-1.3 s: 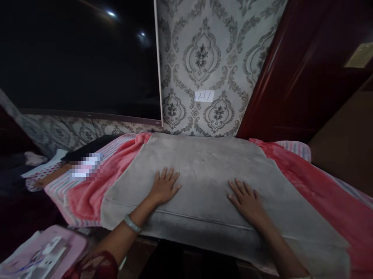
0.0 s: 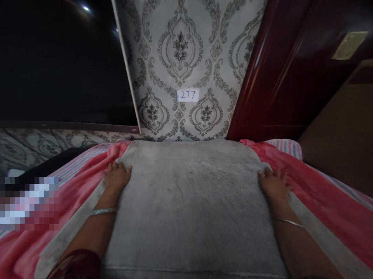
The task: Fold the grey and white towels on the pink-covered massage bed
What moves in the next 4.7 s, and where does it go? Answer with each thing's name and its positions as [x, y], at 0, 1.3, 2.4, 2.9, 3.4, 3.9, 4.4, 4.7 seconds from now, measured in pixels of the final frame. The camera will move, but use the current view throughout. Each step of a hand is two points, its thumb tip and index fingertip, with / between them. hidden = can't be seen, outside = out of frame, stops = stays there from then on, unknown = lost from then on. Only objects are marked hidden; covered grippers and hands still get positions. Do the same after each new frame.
grey towel with woven band: [192, 195] [190, 201] [185, 210] [185, 209] [203, 230] [210, 212] [207, 206] [210, 203]
left hand: [140, 171]/[137, 162] [107, 188]/[111, 180] outside/[80, 278] [71, 246]/[70, 241] [141, 194]/[149, 188] [195, 252]/[202, 220] [190, 247]/[199, 232] [167, 217]/[171, 202]

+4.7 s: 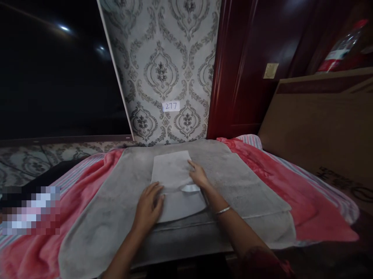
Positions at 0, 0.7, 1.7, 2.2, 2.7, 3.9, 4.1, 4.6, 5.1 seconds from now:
left hand: [163, 197]/[164, 187] [161, 196]/[156, 186] [163, 198]/[159, 188] [179, 179]/[183, 172] [181, 167]/[183, 161] [191, 168]/[194, 162] [182, 173]/[185, 165] [187, 217]/[197, 200] [186, 222]/[199, 205]
right hand: [188, 176]/[185, 162] [200, 179]/[197, 167] [205, 187]/[204, 177] [175, 203]/[169, 188] [176, 204]/[170, 189] [176, 205]/[170, 191] [182, 193]/[176, 187] [189, 170]/[187, 163] [169, 176]/[164, 169]

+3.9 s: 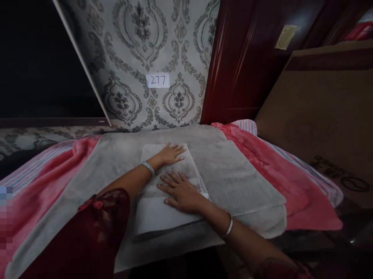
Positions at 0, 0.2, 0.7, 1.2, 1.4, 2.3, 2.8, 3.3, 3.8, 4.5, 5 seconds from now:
grey towel with woven band: [185, 178] [185, 178] [185, 178] [185, 178] [185, 178] [185, 178] [185, 178] [190, 169] [189, 170] [178, 178] [178, 181]
left hand: [182, 158]/[185, 151] [171, 165]/[174, 155] [175, 217]/[187, 198] [175, 223]/[190, 204] [177, 224]/[189, 206] [166, 212]/[177, 205] [160, 193]/[164, 192] [162, 193]/[164, 190] [162, 192]/[163, 190] [158, 168]/[160, 167] [158, 163]/[154, 158]
right hand: [163, 204]/[157, 187] [171, 190]/[164, 182] [179, 160]/[177, 152] [156, 168]/[150, 159] [158, 155]/[154, 149] [157, 164]/[152, 153] [185, 205]/[180, 189] [281, 186]/[274, 180] [278, 190]/[282, 195] [199, 158]/[197, 157] [171, 208]/[160, 194]

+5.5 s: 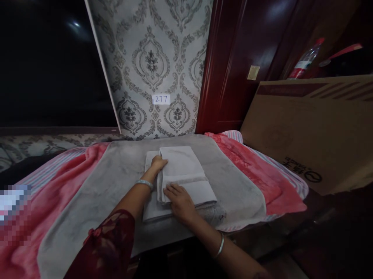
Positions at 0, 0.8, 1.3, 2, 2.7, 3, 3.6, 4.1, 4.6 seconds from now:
grey towel with woven band: [178, 178] [179, 178] [178, 180] [177, 179] [177, 179] [177, 179] [177, 183] [176, 181] [177, 163]
left hand: [166, 162]/[165, 162] [160, 161]/[160, 162] [160, 163]/[159, 160] [178, 164]/[180, 158] [189, 163]/[192, 158] [190, 167]/[193, 160] [176, 152]/[170, 153] [173, 151]/[168, 149] [174, 125]/[166, 121]
right hand: [173, 201]/[161, 191] [167, 204]/[157, 196] [165, 207]/[162, 206] [169, 204]/[160, 190] [174, 209]/[165, 192] [177, 210]/[167, 192] [176, 211]/[167, 193] [177, 208]/[171, 191] [205, 186]/[204, 176]

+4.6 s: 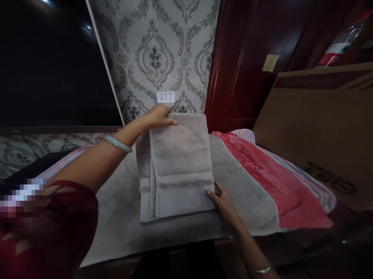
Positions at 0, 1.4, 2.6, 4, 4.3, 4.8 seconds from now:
grey towel with woven band: [178, 164] [165, 190] [168, 190] stops
right hand: [207, 189]/[208, 178] [198, 170]/[201, 174] [176, 172]/[179, 161] [176, 176]/[179, 165] stops

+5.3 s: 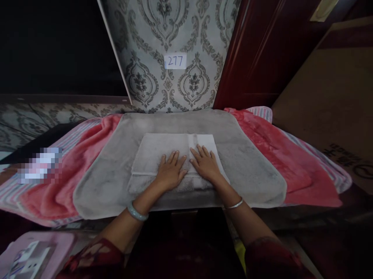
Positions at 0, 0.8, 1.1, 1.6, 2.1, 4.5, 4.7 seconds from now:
grey towel with woven band: [176, 161] [176, 161] [176, 161] [176, 161] [176, 164] [169, 163] [168, 161]
left hand: [186, 171]/[184, 158] [158, 172]/[156, 160] [187, 182]/[186, 165] [156, 192]/[155, 171] [135, 187]/[146, 173] [145, 138]/[140, 131] [169, 142]/[166, 133]
right hand: [191, 160]/[191, 150] [191, 159]/[191, 149] [187, 166]/[188, 154] [188, 166]/[188, 155] [208, 189]/[203, 167] [201, 143]/[202, 134] [186, 138]/[187, 131]

